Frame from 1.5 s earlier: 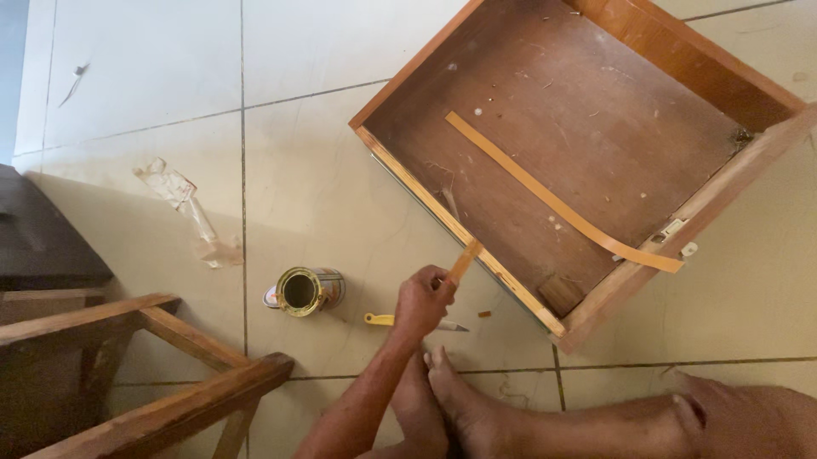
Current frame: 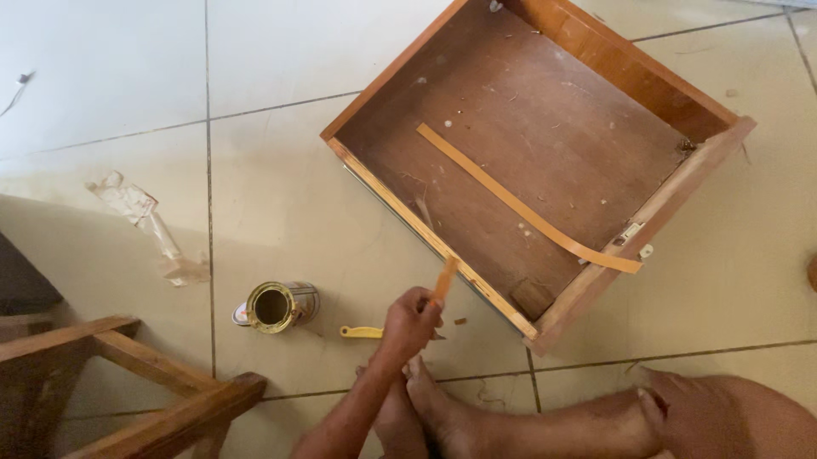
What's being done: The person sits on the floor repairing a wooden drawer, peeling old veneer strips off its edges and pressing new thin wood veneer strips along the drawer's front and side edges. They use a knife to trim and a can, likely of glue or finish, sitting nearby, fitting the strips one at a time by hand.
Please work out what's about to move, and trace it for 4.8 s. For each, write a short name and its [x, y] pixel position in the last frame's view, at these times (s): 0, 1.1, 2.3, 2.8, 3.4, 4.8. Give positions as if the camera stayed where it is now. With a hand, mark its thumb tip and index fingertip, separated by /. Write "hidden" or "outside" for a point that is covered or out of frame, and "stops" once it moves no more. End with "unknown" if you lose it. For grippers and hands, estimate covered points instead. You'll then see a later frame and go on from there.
short veneer strip glue spreader: [444, 282] hidden hidden [254, 282] [267, 279] [381, 288]

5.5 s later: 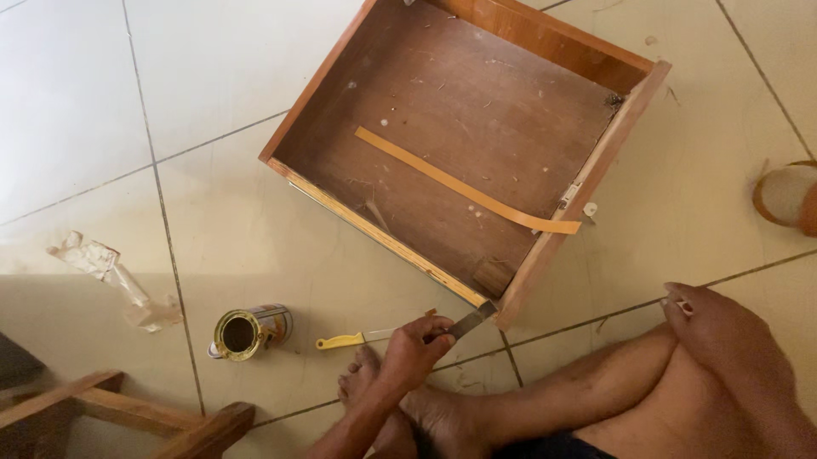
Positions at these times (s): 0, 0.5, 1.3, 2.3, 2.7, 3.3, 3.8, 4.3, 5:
short veneer strip glue spreader: [468, 323] [475, 329] [474, 331] [474, 324] [442, 305] [434, 300] [448, 308] [218, 346] [203, 354]
left hand: [451, 339]/[450, 325] [461, 353]/[455, 339] [460, 357]/[454, 345] [463, 350]/[457, 338] [438, 327]/[434, 321] [430, 327]/[427, 322] [436, 332]/[434, 329] [207, 362]/[207, 357] [188, 368]/[187, 364]
right hand: [668, 304]/[674, 291] [669, 303]/[678, 291] [668, 302]/[676, 288] [667, 303]/[674, 289] [666, 304]/[675, 291] [666, 307]/[674, 291] [665, 302]/[676, 288] [379, 344]/[363, 357] [391, 349]/[366, 360]

